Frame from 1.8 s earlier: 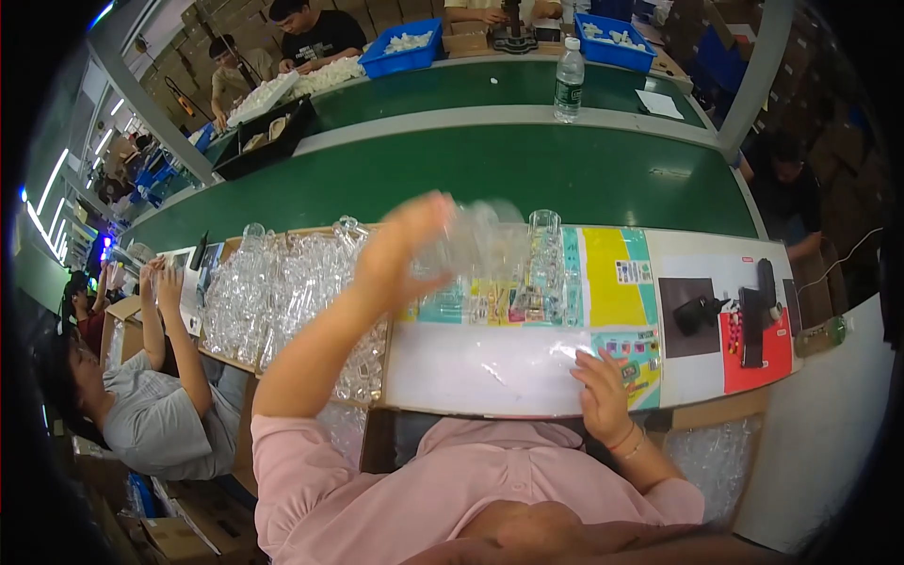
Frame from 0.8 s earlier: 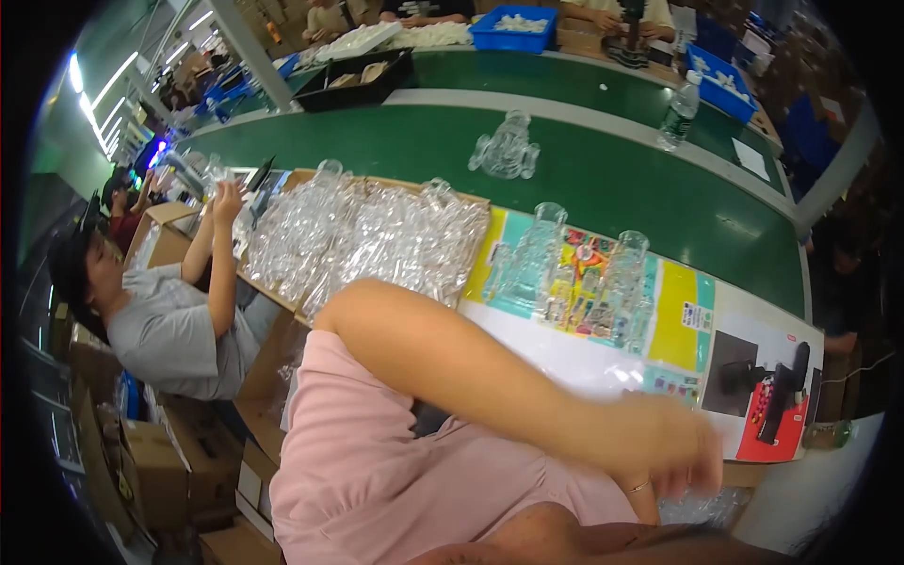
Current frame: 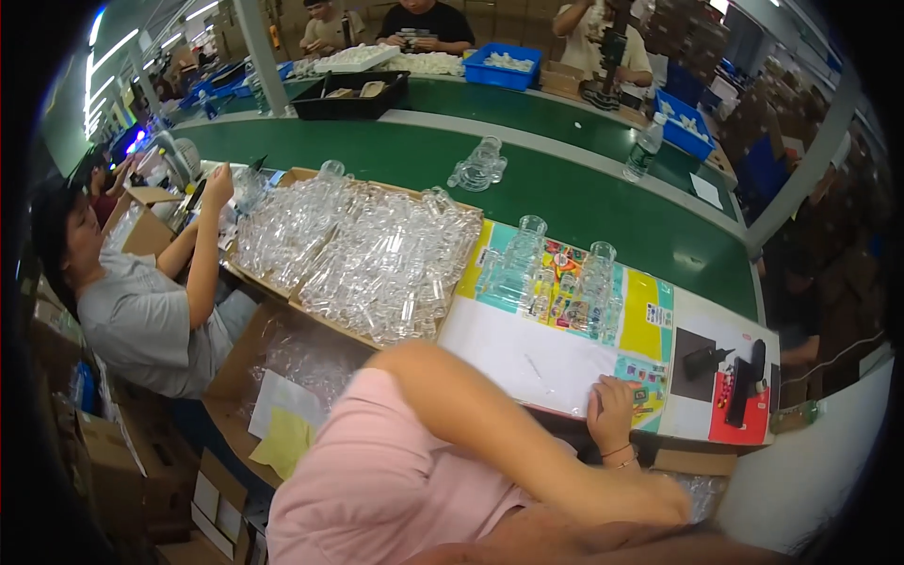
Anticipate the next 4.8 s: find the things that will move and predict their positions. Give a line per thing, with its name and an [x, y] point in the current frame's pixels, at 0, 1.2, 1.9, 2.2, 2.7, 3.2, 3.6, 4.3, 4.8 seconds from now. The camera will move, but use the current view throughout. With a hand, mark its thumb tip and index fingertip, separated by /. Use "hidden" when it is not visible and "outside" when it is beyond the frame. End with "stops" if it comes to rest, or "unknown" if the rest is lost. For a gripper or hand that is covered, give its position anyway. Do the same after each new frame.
clear plastic toy shell with side tubes: [596, 291] [596, 291] [596, 291] [596, 291] [596, 291] [594, 281] [580, 195] [595, 205] [577, 197]
left hand: [658, 524]/[682, 514] [533, 405]/[540, 398] [546, 361]/[564, 355] [603, 512]/[636, 542] [496, 447]/[511, 445] [491, 388]/[502, 376] [493, 381]/[504, 364] [500, 381]/[507, 363] [491, 383]/[505, 366]
right hand: [595, 396]/[599, 387] [314, 555]/[299, 538] [450, 536]/[431, 538] [572, 431]/[566, 425] [608, 359]/[628, 330] [613, 291]/[614, 261] [597, 204]/[596, 183] [610, 213]/[606, 187] [520, 302]/[514, 263]

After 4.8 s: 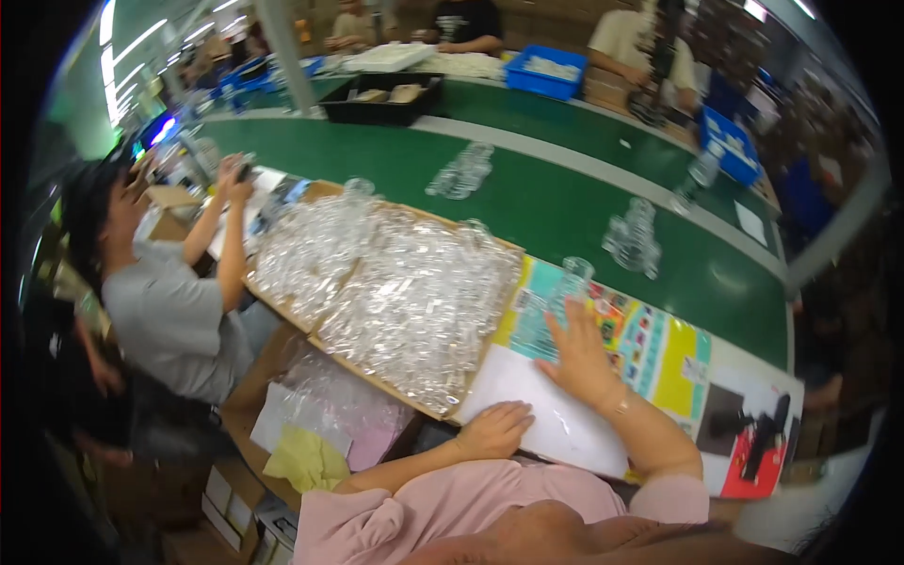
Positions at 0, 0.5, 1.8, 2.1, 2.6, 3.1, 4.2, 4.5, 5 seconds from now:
clear plastic toy shell with side tubes: [554, 307] [651, 296] [669, 252] stops
clear plastic cone shell: hidden hidden hidden hidden outside [671, 492] [662, 159] [784, 246] hidden
clear plastic cone shell: hidden hidden hidden hidden hidden hidden [633, 266] [719, 333] [723, 311]
clear plastic cone shell: hidden hidden hidden hidden hidden hidden [605, 311] [669, 375] [663, 366]
clear plastic cone shell: hidden hidden hidden hidden hidden hidden [581, 344] [616, 389] [608, 380]
clear plastic bag: hidden hidden hidden hidden outside [645, 474] [637, 107] [734, 171] hidden
left hand: [515, 433]/[532, 418] [508, 431]/[525, 418] [571, 453]/[591, 451] [579, 479]/[593, 479] [637, 538]/[663, 540] [669, 529]/[711, 497] [761, 230]/[732, 121] [767, 292]/[750, 167] [733, 347]/[737, 191]
right hand: [555, 353]/[553, 312] [688, 323]/[681, 298] outside outside outside [702, 554]/[701, 545] [580, 390]/[607, 353] [754, 317]/[763, 270] unknown

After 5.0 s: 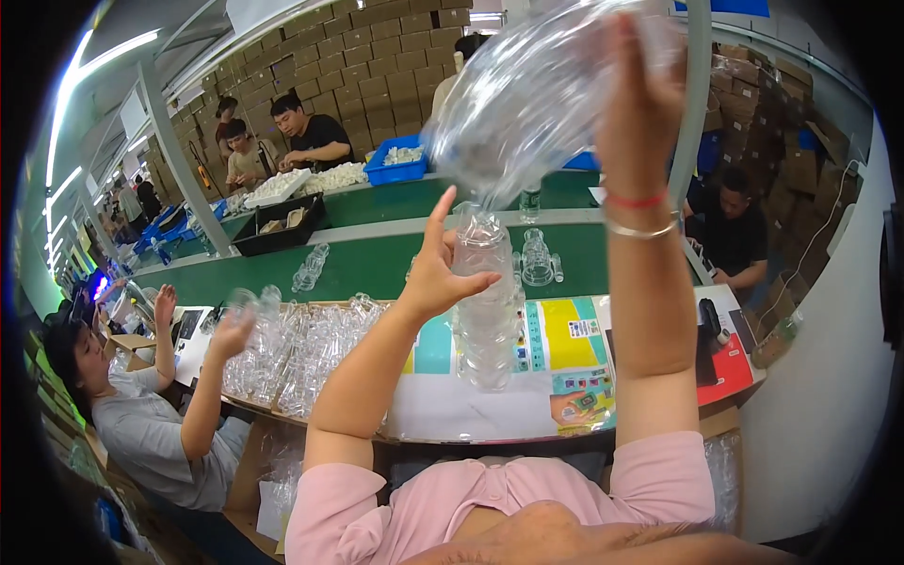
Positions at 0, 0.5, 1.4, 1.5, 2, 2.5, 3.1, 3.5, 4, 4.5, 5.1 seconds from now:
clear plastic cone shell: [530, 99] [569, 315] [581, 315] stops
clear plastic cone shell: [482, 257] [485, 264] [490, 270] [489, 265] [490, 265] [438, 220] [407, 325] [416, 354] [423, 346] [416, 343] [425, 343]
clear plastic cone shell: [484, 318] [484, 318] [484, 318] [484, 318] [500, 312] [503, 270] [484, 315] [482, 320] [496, 300] [562, 368] [558, 358]
clear plastic bag: [544, 78] [565, 304] [596, 277] [602, 285] [607, 408] [572, 395] stops
clear plastic bag: hidden hidden hidden hidden hidden hidden [484, 306] [481, 312] [505, 290] [570, 362] [588, 351]
clear plastic bag: [482, 240] [484, 240] [494, 241] [491, 241] [497, 250] [429, 201] [405, 313] [411, 342] [412, 331] stops
left hand: [501, 273]/[458, 188] [500, 285]/[480, 220] [484, 198]/[501, 209] [474, 194]/[494, 207] [506, 266]/[491, 213] [434, 185]/[420, 148] [412, 307]/[403, 286] [410, 336]/[408, 330] [413, 316]/[408, 312] [417, 320]/[413, 317] [547, 403]/[542, 336]
right hand: [612, 58]/[628, 14] [570, 303]/[575, 282] [639, 248]/[628, 243] [640, 245]/[634, 243] [618, 334]/[629, 326] [569, 319]/[585, 285] [527, 313]/[525, 281] [482, 324]/[471, 282] [517, 288]/[514, 248] [579, 364]/[576, 327] [621, 312]/[618, 305]

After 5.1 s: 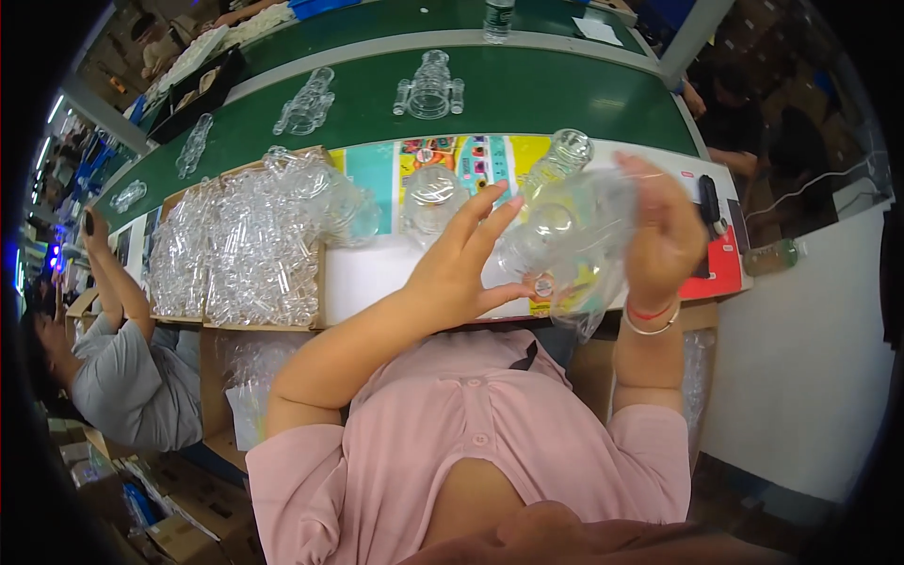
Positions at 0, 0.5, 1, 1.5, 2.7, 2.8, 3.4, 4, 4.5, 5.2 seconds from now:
clear plastic cone shell: [342, 209] [342, 209] [342, 209] [342, 209] [342, 209] [342, 209] [342, 209] [330, 218] [342, 247] [394, 252]
clear plastic cone shell: [544, 240] [548, 240] [527, 248] [531, 210] [499, 151] [499, 151] [488, 144] stops
clear plastic bag: [590, 233] [697, 301] [643, 319] [631, 322] [574, 324] [576, 328] [485, 328] [391, 294] [380, 300] [448, 320]
clear plastic bag: [318, 194] [318, 194] [318, 194] [318, 194] [318, 194] [318, 194] [318, 194] [316, 204] [331, 235] [411, 234]
left hand: [520, 289]/[518, 199] [549, 261]/[534, 184] [522, 252]/[502, 171] [534, 226]/[513, 146] [500, 152]/[501, 105] [500, 153]/[502, 105] [324, 144]/[315, 108] [297, 179]/[296, 174] [335, 214]/[329, 202] [341, 272]/[363, 261]
right hand: [652, 187]/[646, 173] [810, 339]/[778, 313] [710, 292]/[711, 311] [697, 293]/[697, 311] [629, 302]/[646, 317] [626, 301]/[645, 316] [555, 299]/[534, 307] [357, 235]/[363, 186] [356, 215]/[356, 194] [492, 195]/[497, 202]

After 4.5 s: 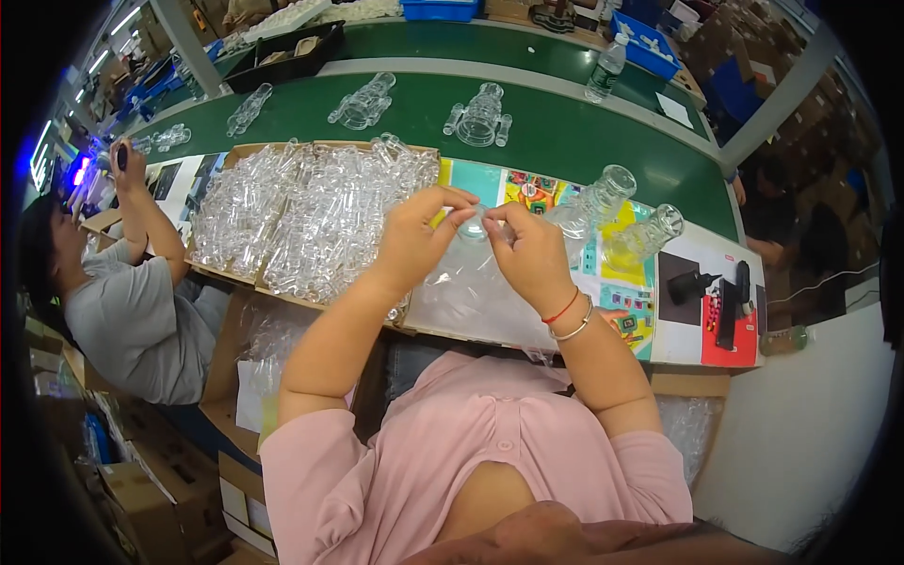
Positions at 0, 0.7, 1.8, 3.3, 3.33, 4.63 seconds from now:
clear plastic cone shell: [469, 251] [516, 269] [483, 233] [507, 259] [507, 258] [485, 232]
clear plastic bag: [487, 311] [554, 341] [551, 299] [619, 303] [613, 307] [570, 342]
clear plastic bag: [473, 237] [551, 257] [488, 167] [610, 277] [612, 289] hidden
left hand: [468, 219]/[466, 205] [448, 275]/[471, 270] [436, 274]/[456, 259] [430, 278]/[450, 264] [429, 278]/[450, 264] [437, 265]/[459, 248]
right hand: [486, 226]/[491, 206] [629, 243]/[624, 249] [516, 334]/[514, 326] [664, 206]/[652, 198] [643, 217]/[632, 210] [617, 290]/[631, 247]

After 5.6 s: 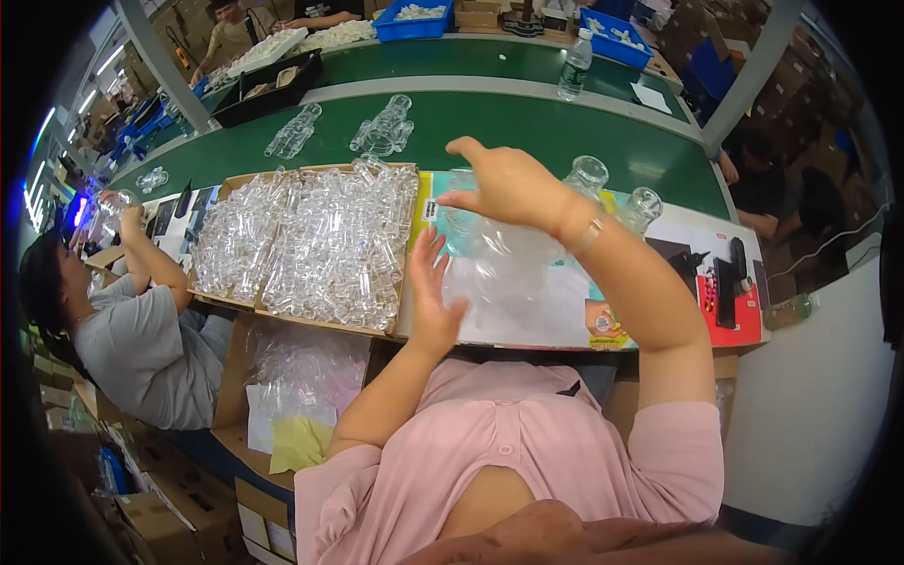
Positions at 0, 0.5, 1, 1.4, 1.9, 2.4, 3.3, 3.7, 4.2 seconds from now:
clear plastic cone shell: [532, 241] [532, 241] [532, 241] [537, 239] [547, 242] stops
clear plastic bag: [506, 268] [458, 376] [482, 325] [501, 246] [482, 234] [507, 247] [430, 345] [269, 363] [299, 373]
clear plastic bag: [535, 231] [535, 231] [535, 231] [542, 226] [543, 225] [566, 218] [454, 332] hidden hidden
left hand: [455, 291]/[425, 234] [458, 382]/[460, 355] [494, 327]/[492, 307] [512, 248]/[501, 215] [497, 247]/[490, 223] [500, 255]/[499, 229] [392, 347]/[394, 340] [282, 373]/[261, 371] [303, 388]/[299, 376]
right hand: [452, 207]/[458, 170] [501, 385]/[489, 353] [546, 239]/[550, 197] [569, 221]/[561, 210] [575, 218]/[574, 206] [601, 207]/[600, 201] [501, 397]/[489, 345] [562, 310]/[565, 289] [553, 259]/[578, 208]

